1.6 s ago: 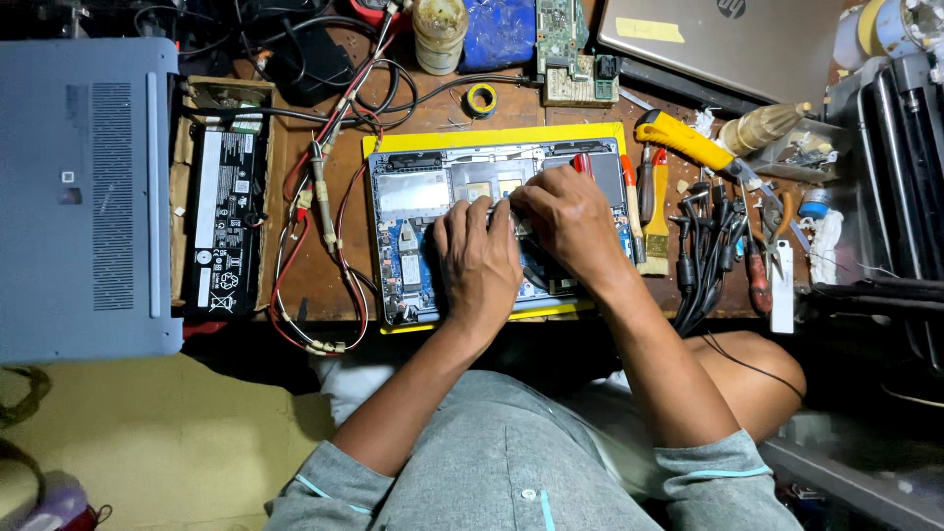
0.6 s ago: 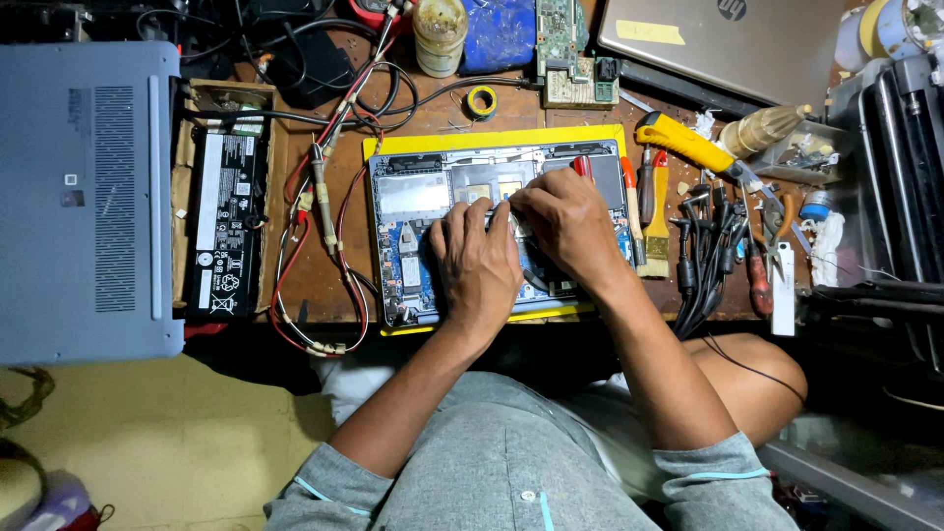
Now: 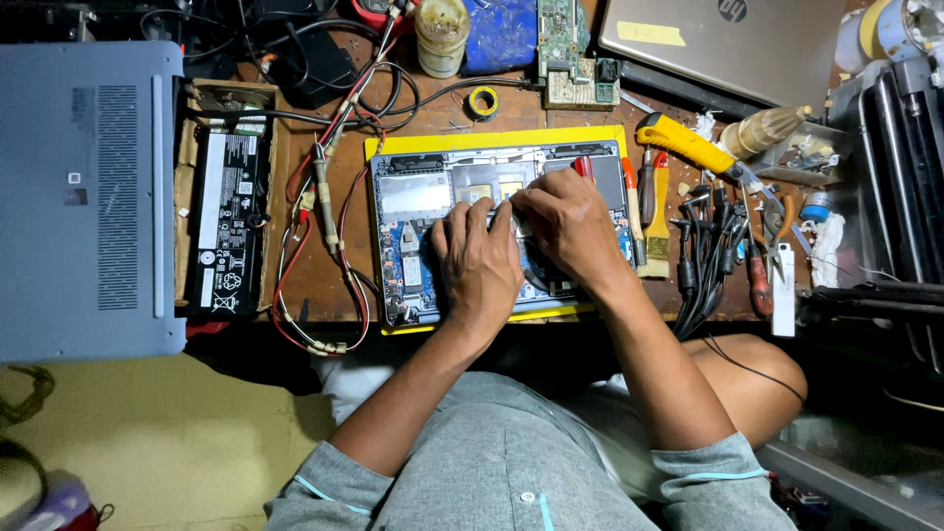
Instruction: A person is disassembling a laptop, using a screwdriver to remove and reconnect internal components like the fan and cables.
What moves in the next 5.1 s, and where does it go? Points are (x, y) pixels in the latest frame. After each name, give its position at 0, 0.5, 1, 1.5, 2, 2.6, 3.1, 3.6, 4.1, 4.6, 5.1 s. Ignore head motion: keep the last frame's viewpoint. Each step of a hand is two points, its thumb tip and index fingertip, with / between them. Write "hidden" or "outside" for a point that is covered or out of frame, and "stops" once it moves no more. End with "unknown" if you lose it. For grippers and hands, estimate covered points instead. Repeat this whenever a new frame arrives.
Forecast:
left hand: (505, 229)/(509, 209) (507, 229)/(508, 208) (506, 228)/(507, 207) (507, 230)/(506, 207) (507, 230)/(506, 206) (508, 231)/(506, 206) (508, 232)/(507, 208) (506, 231)/(506, 209) (505, 243)/(507, 210) stops

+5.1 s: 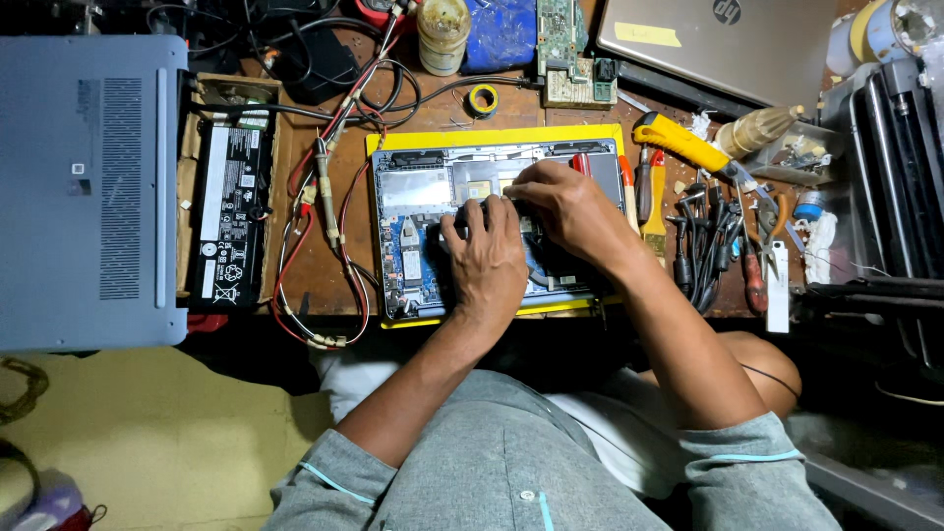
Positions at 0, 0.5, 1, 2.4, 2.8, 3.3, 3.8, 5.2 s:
red-handled screwdriver: (580, 164) (580, 164) (580, 164) (580, 164) (580, 164) (580, 164) (580, 164) (583, 216)
short flat ribbon cable: (510, 196) (517, 195) (517, 195) (534, 209) (534, 208) (530, 206) (529, 204) (515, 190)
left hand: (506, 244)/(505, 203) (507, 233)/(503, 203) (522, 235)/(514, 205) (521, 209)/(518, 210) (526, 210)/(521, 215) (516, 237)/(523, 221) (521, 247)/(533, 221) (489, 247)/(499, 221)
right hand: (531, 200)/(506, 198) (559, 202)/(536, 177) (590, 266)/(586, 244) (549, 216)/(544, 208) (550, 215)/(546, 207) (545, 216)/(544, 210) (549, 218)/(545, 207) (594, 220)/(605, 211)

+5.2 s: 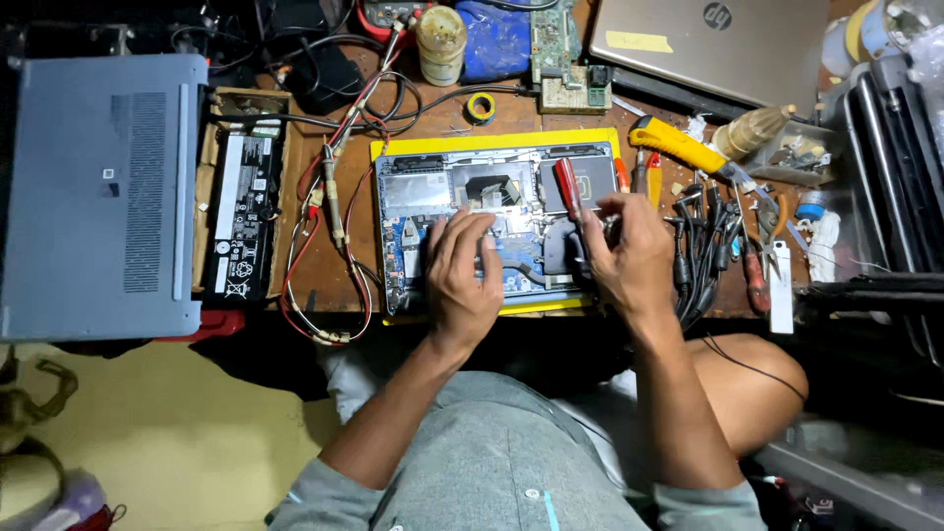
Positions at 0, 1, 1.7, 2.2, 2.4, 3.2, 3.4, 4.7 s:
red-handled screwdriver: (575, 214) (676, 176) (687, 240) (628, 270) (622, 272) (624, 275) stops
small dark magnet with screws: hidden (408, 303) (468, 287) (519, 274) (519, 274) (524, 272) (524, 273) (512, 284)
left hand: (482, 242)/(492, 218) (419, 305)/(405, 292) (439, 323)/(432, 310) (523, 292)/(514, 262) (518, 288)/(511, 264) (519, 284)/(517, 274) (517, 284)/(515, 274) (496, 275)/(511, 279)
right hand: (587, 218)/(598, 209) (669, 242)/(650, 245) (629, 261)/(627, 253) (571, 275)/(574, 269) (570, 277)/(572, 271) (564, 280)/(567, 274) (562, 280)/(566, 273) (552, 283)/(553, 279)

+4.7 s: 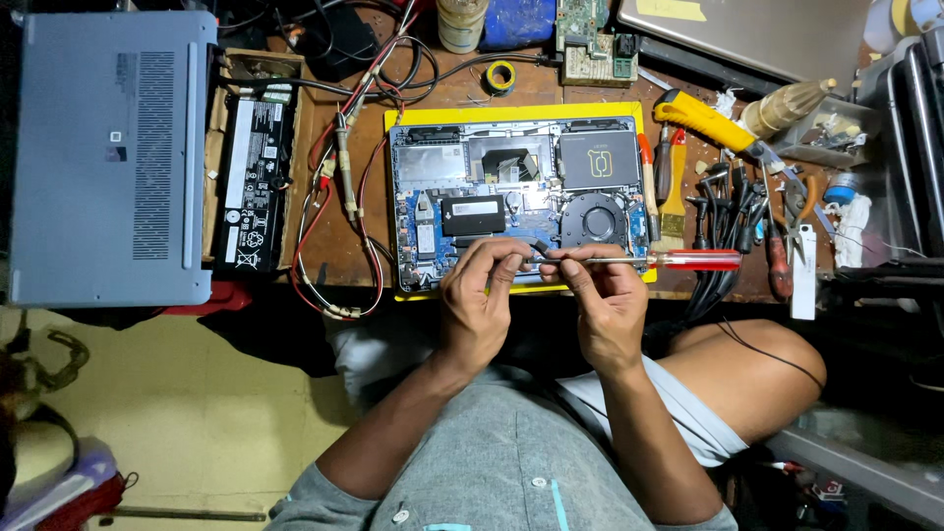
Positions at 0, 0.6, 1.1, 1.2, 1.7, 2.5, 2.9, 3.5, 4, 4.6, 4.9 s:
red-handled screwdriver: (640, 260) (642, 263) (636, 250) (636, 250) (642, 252) (634, 263) (636, 269) (645, 264) (563, 253) (504, 259) (510, 276)
left hand: (512, 252)/(528, 256) (520, 265)/(521, 257) (520, 260)/(514, 261) (521, 259)/(513, 259) (518, 257)/(517, 254) (499, 240)/(510, 239) (491, 236)/(498, 235) (494, 241)/(502, 242) (410, 241)/(420, 211) (480, 279)/(484, 257) (490, 272)/(487, 269)
right hand: (568, 262)/(569, 258) (568, 264)/(571, 259) (557, 260)/(559, 258) (559, 261)/(560, 258) (568, 256)/(569, 253) (569, 253)/(573, 254) (572, 255)/(574, 257) (571, 253)/(577, 256) (509, 271)/(501, 273) (484, 272)/(485, 276) (496, 284)/(495, 277)

